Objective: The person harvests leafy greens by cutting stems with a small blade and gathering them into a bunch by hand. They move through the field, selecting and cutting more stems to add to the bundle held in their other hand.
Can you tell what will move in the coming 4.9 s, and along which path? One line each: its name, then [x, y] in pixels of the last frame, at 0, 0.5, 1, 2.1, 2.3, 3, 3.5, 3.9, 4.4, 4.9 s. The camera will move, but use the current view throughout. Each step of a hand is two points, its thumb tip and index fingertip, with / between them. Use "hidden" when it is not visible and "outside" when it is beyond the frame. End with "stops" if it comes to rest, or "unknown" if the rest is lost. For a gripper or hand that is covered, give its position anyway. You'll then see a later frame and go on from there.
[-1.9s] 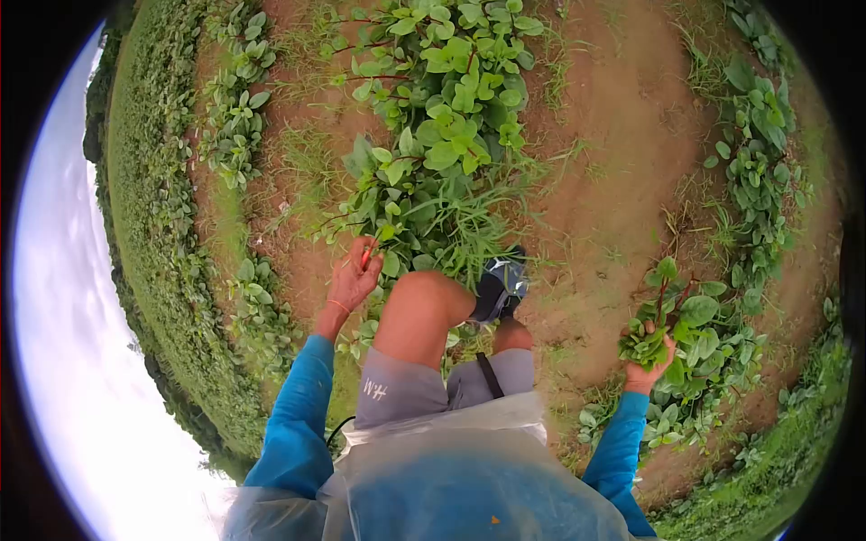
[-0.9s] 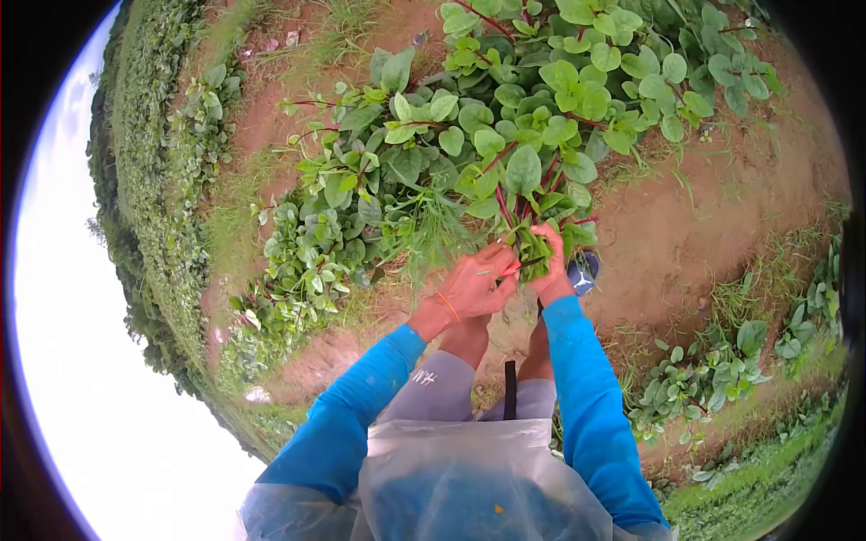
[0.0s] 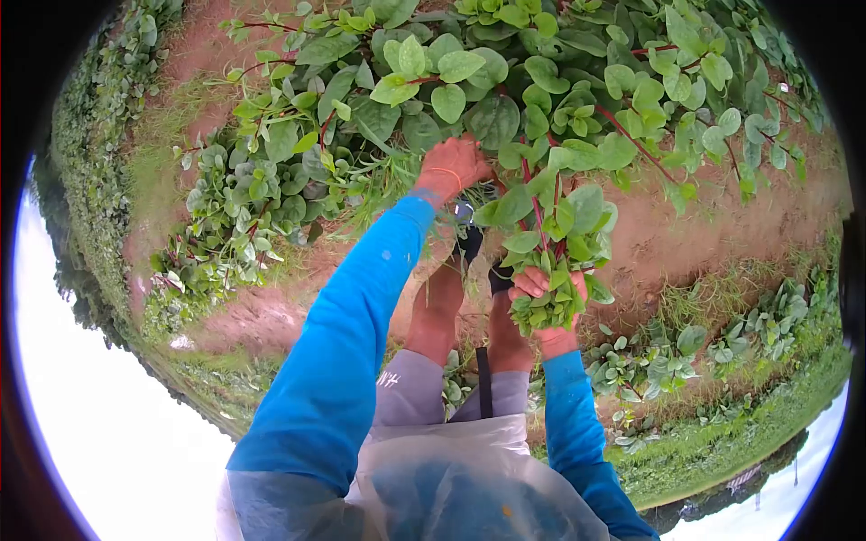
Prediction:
small red-handled knife: [456, 121] [412, 68] [455, 200] [415, 134] [433, 139] [536, 177] [575, 277] [531, 147] [559, 151] [604, 161]
bunch of red-stemmed leafy greens: [555, 268] [535, 261] [500, 186] [501, 185] [509, 196] [591, 277] [588, 223] [594, 242] [594, 248] [634, 288]
left hand: [484, 160]/[470, 147] [421, 61]/[410, 51] [450, 208]/[449, 194] [419, 134]/[412, 131] [457, 107]/[448, 104] [557, 190]/[552, 159] [571, 276]/[568, 258] [537, 150]/[528, 150] [559, 144]/[545, 142] [622, 157]/[606, 158]
right hand: [574, 270]/[551, 273] [555, 267]/[532, 251] [500, 165]/[460, 159] [515, 174]/[496, 182] [512, 179]/[495, 186] [604, 286]/[579, 257] [596, 227]/[569, 213] [599, 240]/[580, 234] [599, 242]/[580, 232] [646, 297]/[630, 297]

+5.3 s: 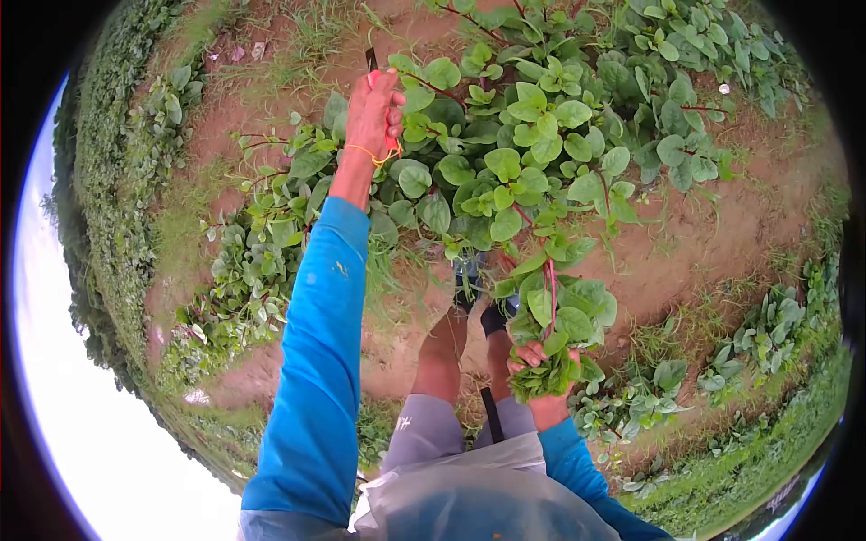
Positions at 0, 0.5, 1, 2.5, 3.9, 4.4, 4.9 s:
small red-handled knife: [375, 77] [453, 169] [471, 216] [475, 195] [644, 259] [599, 202] [580, 249]
bunch of red-stemmed leafy greens: [558, 335] [500, 205] [513, 195] [522, 205] [637, 217] [661, 244] [677, 261]
left hand: [390, 68]/[386, 77] [462, 172]/[457, 170] [467, 221]/[466, 210] [468, 199]/[472, 186] [641, 263]/[639, 257] [606, 198]/[601, 210] [584, 246]/[583, 262]
right hand: [573, 345]/[554, 331] [500, 201]/[478, 188] [524, 205]/[490, 192] [525, 210]/[500, 195] [655, 235]/[628, 217] [673, 247]/[662, 248] [693, 271]/[682, 273]

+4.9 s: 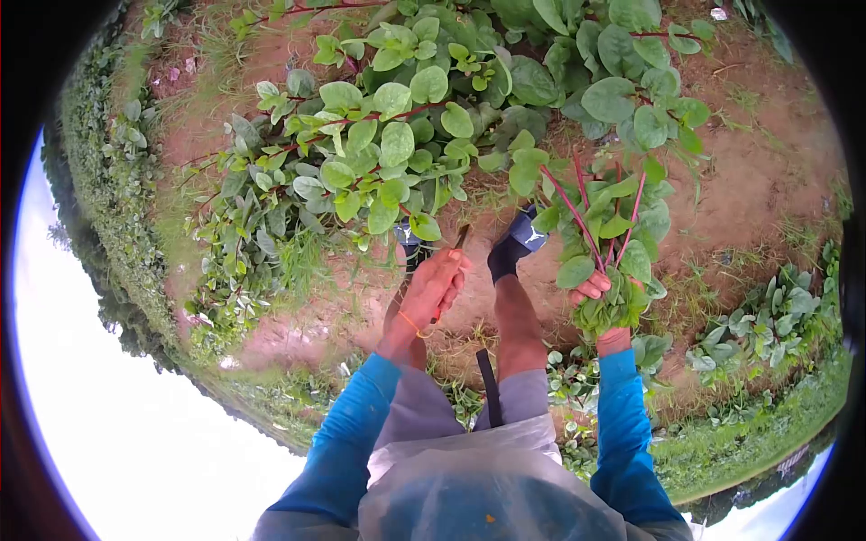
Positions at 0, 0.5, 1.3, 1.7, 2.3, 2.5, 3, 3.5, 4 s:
small red-handled knife: [456, 253] [428, 127] [459, 236] [469, 273] [249, 151] [194, 39] [229, 31] [375, 31] [381, 46]
bunch of red-stemmed leafy greens: [609, 260] [550, 191] [564, 185] [612, 234] [595, 165] [589, 97] outside [422, 3] [468, 29]
left hand: [456, 252]/[464, 266] [449, 133]/[433, 135] [478, 116]/[465, 122] [476, 277]/[470, 268] [257, 140]/[267, 138] [207, 23]/[216, 17] [238, 16]/[236, 22] [375, 32]/[373, 31] [375, 55]/[372, 49]
right hand: [635, 274]/[612, 280] [570, 187]/[531, 174] [586, 177]/[555, 179] [635, 247]/[619, 261] [628, 181]/[601, 199] [625, 109]/[594, 129] outside outside/[407, 1] [500, 15]/[459, 18]

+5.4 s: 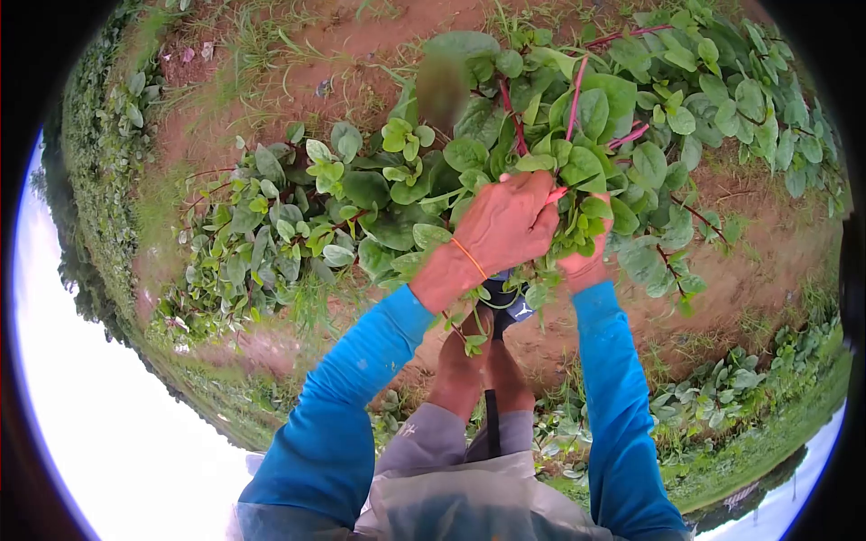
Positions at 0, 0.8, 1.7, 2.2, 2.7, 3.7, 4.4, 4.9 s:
small red-handled knife: [556, 195] hidden [679, 60] [547, 284] [544, 177] [722, 224] [632, 252] [639, 331]
bunch of red-stemmed leafy greens: [575, 169] [599, 200] [626, 264] [566, 227] [569, 251] [633, 400] [686, 357] [680, 322]
left hand: [547, 202]/[540, 195] [501, 113]/[487, 109] [688, 71]/[668, 86] [549, 290]/[551, 273] [546, 185]/[533, 173] [732, 245]/[714, 221] [638, 253]/[630, 261] [644, 334]/[650, 308]
right hand: [603, 183]/[574, 163] [623, 211]/[583, 200] [641, 282]/[622, 271] [580, 252]/[553, 232] [585, 264]/[548, 250] [628, 427]/[622, 416] [684, 372]/[680, 368] [684, 338]/[676, 316]

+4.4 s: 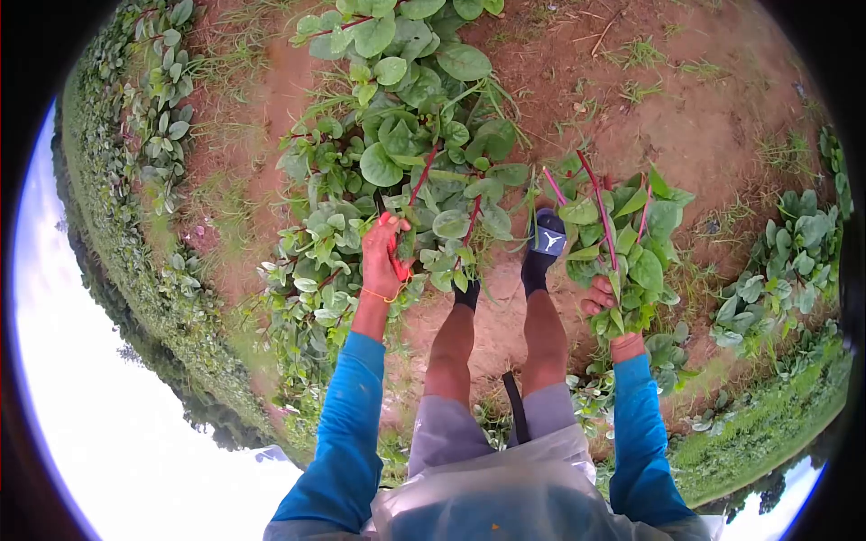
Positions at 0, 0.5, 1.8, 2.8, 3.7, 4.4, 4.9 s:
small red-handled knife: [386, 219] [487, 268] [499, 205] [346, 158] [499, 31] [419, 5] outside
bunch of red-stemmed leafy greens: [620, 257] [578, 222] [590, 207] [643, 199] [536, 25] [568, 18] [674, 50]
left hand: [392, 216]/[400, 224] [498, 268]/[488, 238] [501, 203]/[499, 207] [358, 147]/[366, 150] [496, 38]/[485, 34] outside outside/[382, 1]
right hand: [632, 278]/[616, 275] [603, 236]/[563, 220] [614, 203]/[579, 199] [681, 216]/[641, 202] [567, 28]/[530, 22] [581, 18]/[552, 24] [726, 72]/[684, 51]

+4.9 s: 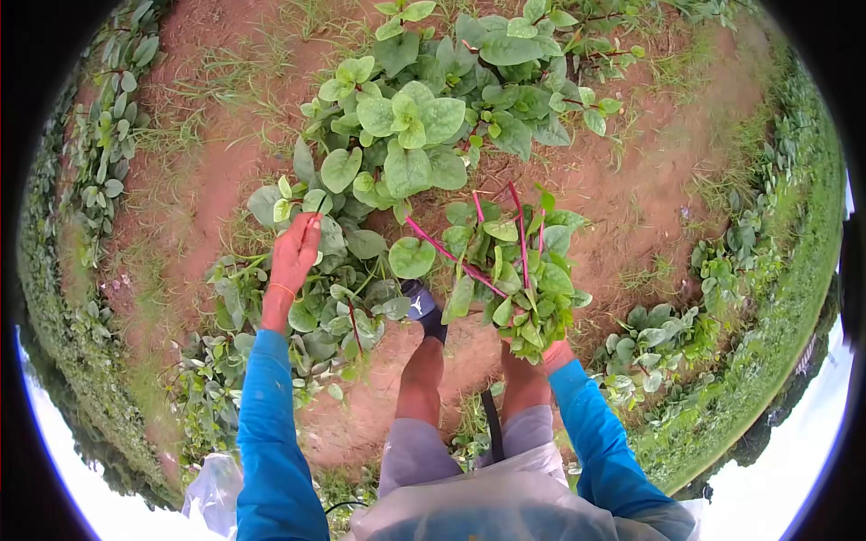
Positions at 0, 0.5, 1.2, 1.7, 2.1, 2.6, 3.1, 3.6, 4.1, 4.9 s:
small red-handled knife: [314, 220] [401, 123] [457, 208] [439, 223] [470, 160] [511, 77] [547, 9] [568, 127] [534, 126] hidden
bunch of red-stemmed leafy greens: [521, 281] [586, 231] [496, 198] [473, 199] [487, 196] [508, 201] [586, 223] [571, 162] [551, 136] [573, 170]
left hand: [317, 222]/[317, 221] [421, 123]/[400, 118] [461, 216]/[451, 209] [441, 231]/[435, 224] [411, 170]/[405, 174] [417, 194]/[408, 209] [568, 15]/[549, 5] [575, 130]/[571, 124] [541, 126]/[543, 131] [539, 46]/[523, 37]
right hand: [560, 294]/[526, 288] [600, 241]/[578, 231] [515, 192]/[488, 185] [491, 183]/[463, 183] [498, 176]/[474, 179] [524, 185]/[499, 189] [600, 224]/[576, 219] [592, 165]/[564, 148] [568, 138]/[547, 123] [593, 169]/[583, 157]

